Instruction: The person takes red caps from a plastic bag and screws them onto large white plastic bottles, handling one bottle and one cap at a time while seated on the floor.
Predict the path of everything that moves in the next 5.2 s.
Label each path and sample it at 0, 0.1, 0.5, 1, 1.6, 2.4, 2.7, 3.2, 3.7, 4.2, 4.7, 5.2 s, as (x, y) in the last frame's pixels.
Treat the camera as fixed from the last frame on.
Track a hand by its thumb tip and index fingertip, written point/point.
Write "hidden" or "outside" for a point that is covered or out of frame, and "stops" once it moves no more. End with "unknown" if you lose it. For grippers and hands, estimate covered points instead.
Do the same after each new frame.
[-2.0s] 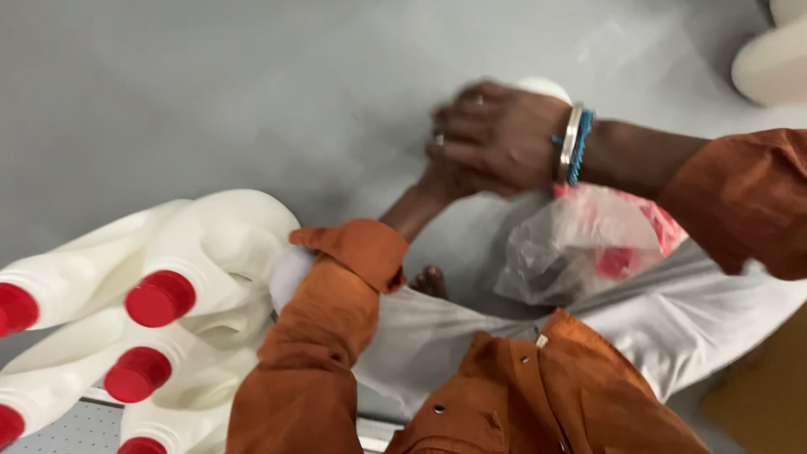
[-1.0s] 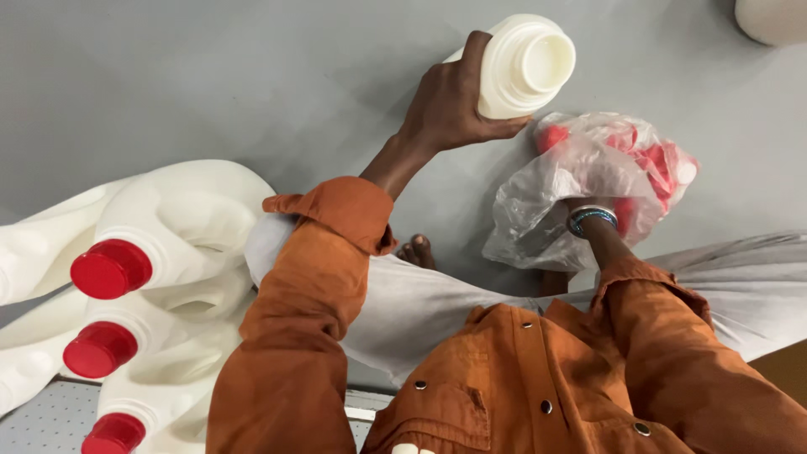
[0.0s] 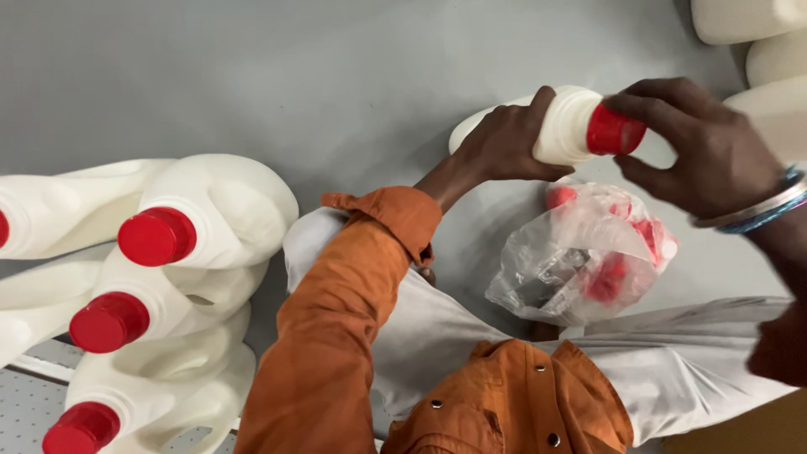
red screw cap: (615, 129) (618, 119) (626, 114) (625, 117) (616, 118) (621, 113) (628, 119) (635, 109) (615, 111) (620, 116) (611, 128) (607, 121)
left hand: (569, 173)/(561, 102) (572, 168)/(563, 99) (578, 166)/(567, 100) (575, 172)/(567, 105) (577, 167)/(568, 96) (582, 168)/(567, 104) (585, 167)/(572, 95) (583, 166)/(570, 102) (603, 149)/(607, 79) (595, 157)/(598, 87) (591, 182)/(591, 104) (596, 168)/(595, 80)
right hand: (620, 161)/(615, 100) (629, 150)/(613, 96) (630, 142)/(609, 105) (615, 149)/(634, 89) (616, 155)/(595, 118) (607, 120)/(649, 89) (624, 143)/(658, 79) (678, 97)/(657, 73) (618, 144)/(612, 84) (631, 151)/(599, 113) (601, 156)/(607, 135) (575, 119)/(589, 72)

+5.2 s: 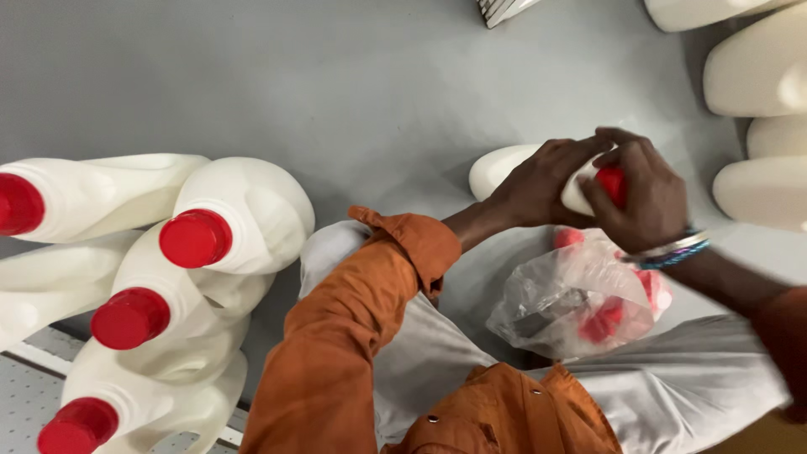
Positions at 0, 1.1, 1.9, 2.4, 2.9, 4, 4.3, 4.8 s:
large white plastic bottle: (549, 177) (562, 192) (577, 173) (580, 187) (571, 204) (578, 209) (556, 217) (612, 197)
red screw cap: (614, 185) (622, 205) (662, 158) (679, 191) (660, 211) (611, 229) (618, 220) (719, 174)
left hand: (596, 225)/(607, 146) (598, 239)/(617, 169) (646, 208)/(646, 130) (641, 234)/(660, 150) (631, 239)/(634, 162) (611, 276)/(620, 175) (536, 230)/(548, 192) (614, 202)/(620, 174)
right hand: (585, 178)/(604, 139) (598, 217)/(595, 204) (656, 153)/(687, 141) (660, 217)/(677, 174) (673, 168)/(680, 204) (682, 237)/(670, 197) (599, 240)/(623, 220) (746, 160)/(759, 178)

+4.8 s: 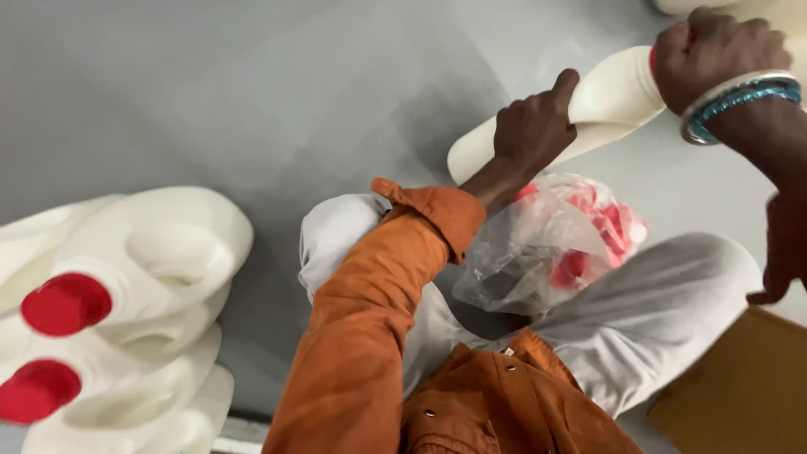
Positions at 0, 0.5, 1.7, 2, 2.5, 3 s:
large white plastic bottle: (561, 116) (544, 138) (551, 131) (552, 142) (530, 135) (506, 141)
red screw cap: (663, 63) (648, 123) (661, 118) (662, 113) (651, 119) (616, 138)
left hand: (564, 121)/(564, 89) (546, 146)/(569, 97) (548, 116)/(574, 89) (557, 112)/(583, 84) (560, 176)/(561, 134) (528, 195)/(545, 142)
right hand: (686, 40)/(704, 56) (629, 132)/(673, 90) (649, 122)/(677, 107) (678, 76)/(671, 100) (658, 102)/(659, 101) (597, 164)/(615, 112)

